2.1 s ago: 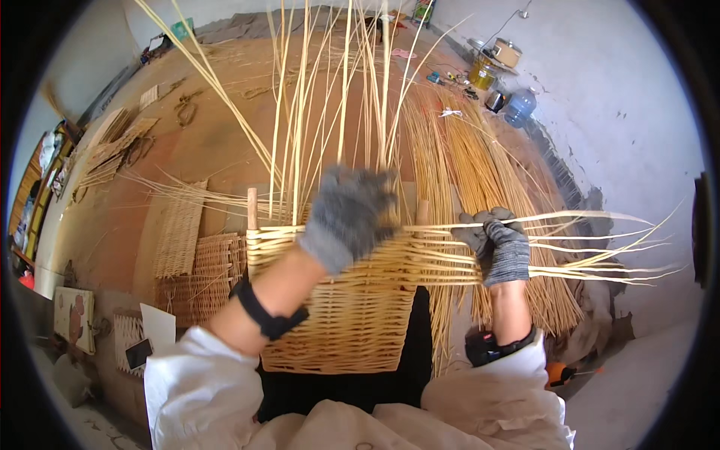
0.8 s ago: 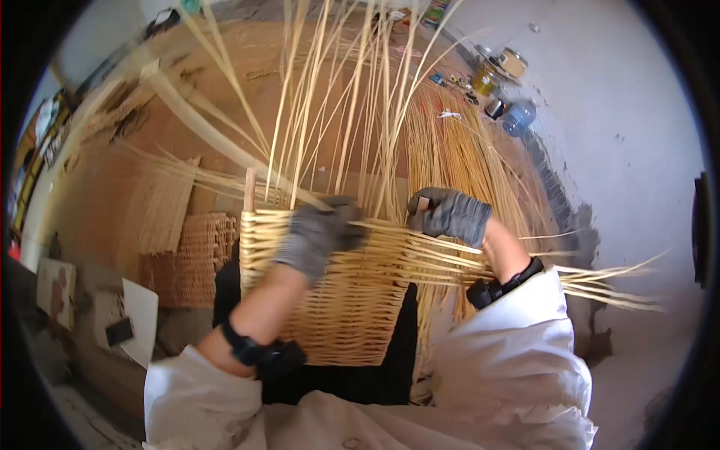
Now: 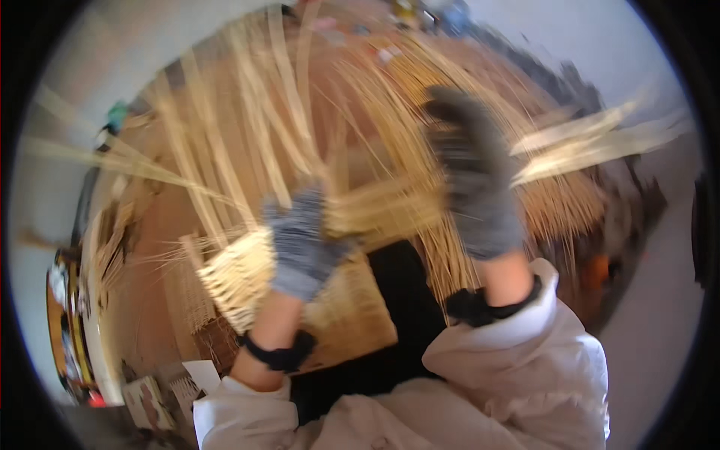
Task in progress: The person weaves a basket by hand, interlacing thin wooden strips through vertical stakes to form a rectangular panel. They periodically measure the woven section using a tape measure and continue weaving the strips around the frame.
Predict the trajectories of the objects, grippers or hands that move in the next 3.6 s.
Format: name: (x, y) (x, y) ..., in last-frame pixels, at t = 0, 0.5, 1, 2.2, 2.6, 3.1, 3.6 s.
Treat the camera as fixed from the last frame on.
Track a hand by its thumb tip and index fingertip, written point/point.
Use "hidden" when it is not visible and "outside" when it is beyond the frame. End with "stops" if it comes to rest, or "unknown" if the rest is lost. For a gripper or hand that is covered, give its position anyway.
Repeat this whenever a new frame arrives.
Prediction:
woven wicker basket: (309, 290) (272, 294) (294, 293) (286, 290) (302, 280) (300, 281) (303, 276)
blue and white tape measure: hidden (496, 313) hidden (350, 260) (432, 136) (400, 159) (431, 120)
left hand: (336, 225)/(312, 182) (189, 270)/(181, 263) (215, 275)/(197, 265) (234, 280)/(241, 273) (191, 234)/(194, 236) (185, 231)/(188, 232) (197, 240)/(182, 231)
right hand: (456, 149)/(450, 128) (494, 348)/(501, 343) (474, 299)/(485, 291) (331, 276)/(320, 249) (388, 135)/(407, 132) (358, 155)/(375, 150) (395, 98)/(395, 97)

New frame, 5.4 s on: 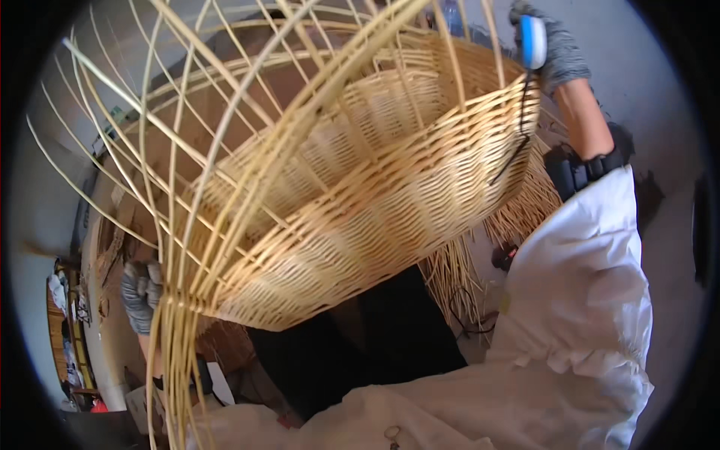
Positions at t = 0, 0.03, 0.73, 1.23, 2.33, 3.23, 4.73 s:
woven wicker basket: (360, 202) (369, 207) (341, 215) (343, 256) (324, 257) (371, 259) (363, 259)
blue and white tape measure: (533, 42) (539, 48) (501, 56) (442, 116) (362, 173) (460, 127) hidden
left hand: (138, 257)/(155, 262) (140, 254)/(157, 261) (138, 244)/(152, 264) (196, 239)/(204, 252) (198, 241)/(201, 247) (181, 267)/(186, 267) (266, 293)/(250, 287)
right hand: (510, 20)/(499, 25) (517, 28)/(508, 32) (477, 41)/(472, 49) (434, 100)/(432, 110) (327, 181)/(338, 178) (432, 121)/(439, 122) (463, 199)/(475, 184)

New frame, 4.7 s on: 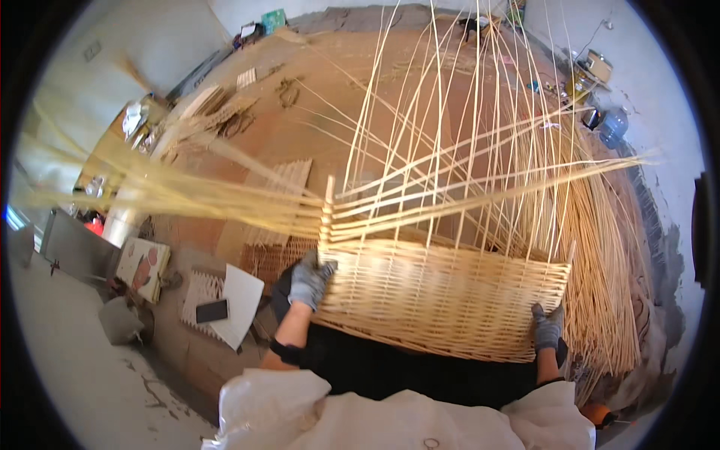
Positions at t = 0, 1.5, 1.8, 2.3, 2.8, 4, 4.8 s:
woven wicker basket: (433, 295) (395, 292) (394, 284) (411, 288) (426, 287) (421, 288) (432, 298)
left hand: (335, 263)/(323, 247) (336, 249)/(331, 238) (312, 240)/(315, 231) (321, 189)/(327, 189) (354, 233)/(343, 239) (409, 263)/(386, 231) (432, 238)/(420, 238)
right hand: (538, 303)/(555, 298) (359, 165)/(361, 161) (381, 203)/(385, 199) (434, 217)/(424, 227) (418, 199)/(418, 206) (458, 192)/(455, 200) (452, 181)/(454, 160)

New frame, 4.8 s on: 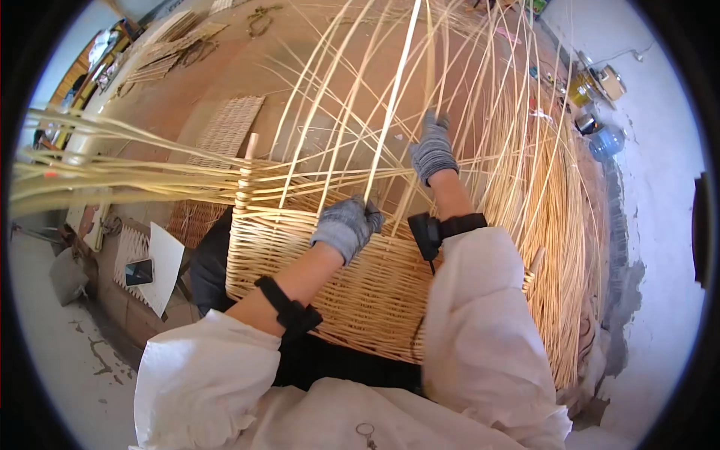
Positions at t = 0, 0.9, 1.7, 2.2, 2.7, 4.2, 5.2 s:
woven wicker basket: (371, 287) (382, 293) (380, 284) (351, 282) (333, 280) (335, 271) (354, 284)
left hand: (382, 218)/(367, 214) (433, 242)/(413, 234) (482, 250)/(455, 244) (490, 294)/(484, 262) (271, 222)/(261, 204) (275, 205)/(266, 197) (322, 189)/(318, 171)
right hand: (421, 151)/(429, 128) (541, 211)/(549, 197) (547, 206)/(548, 194) (542, 264)/(531, 270) (219, 227)/(237, 215) (332, 171)/(337, 169) (414, 229)/(405, 228)

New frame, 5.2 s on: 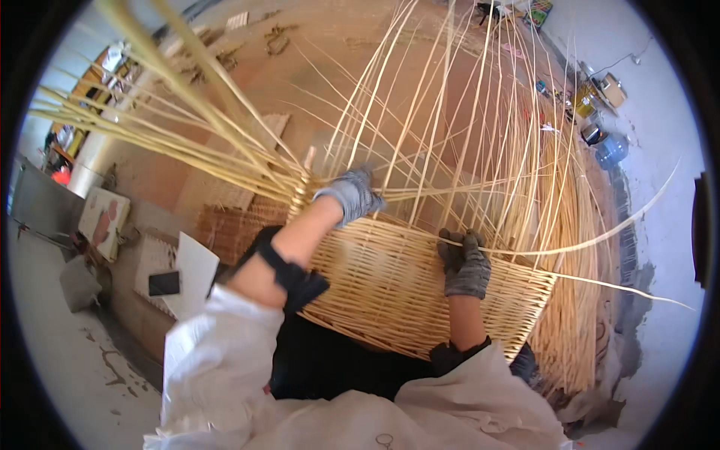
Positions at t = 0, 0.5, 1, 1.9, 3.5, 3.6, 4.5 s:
woven wicker basket: (411, 287) (400, 284) (403, 292) (414, 291) (373, 284) (370, 280) (387, 286)
left hand: (380, 196)/(374, 179) (384, 226)/(363, 221) (453, 271)/(446, 232) (498, 269)/(486, 239) (317, 229)/(312, 210) (302, 228)/(296, 212) (349, 228)/(334, 223)
right hand: (466, 233)/(457, 233) (482, 201)/(482, 188) (475, 196)/(478, 185) (561, 247)/(568, 237) (360, 164)/(355, 158) (361, 168)/(352, 163) (408, 149)/(408, 143)

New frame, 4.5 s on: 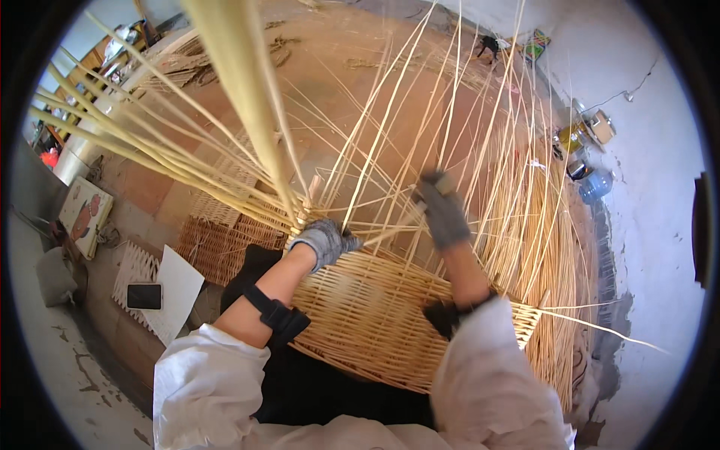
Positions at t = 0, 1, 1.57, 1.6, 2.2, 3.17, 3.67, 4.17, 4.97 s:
woven wicker basket: (388, 315) (407, 320) (408, 322) (419, 326) (417, 322) (413, 321) (395, 318) (396, 302) (400, 296)
left hand: (356, 255)/(339, 248) (422, 306)/(427, 260) (446, 267)/(418, 252) (451, 271)/(423, 252) (468, 248)/(466, 227) (511, 298)/(506, 261) (529, 330)/(525, 298) (301, 226)/(301, 216) (337, 227)/(324, 211)
right hand: (423, 185)/(422, 178) (458, 250)/(459, 240) (474, 228)/(470, 225) (479, 208)/(475, 211) (508, 287)/(509, 281) (541, 296)/(542, 291) (566, 315)/(565, 317) (268, 207)/(288, 203) (374, 210)/(370, 213)

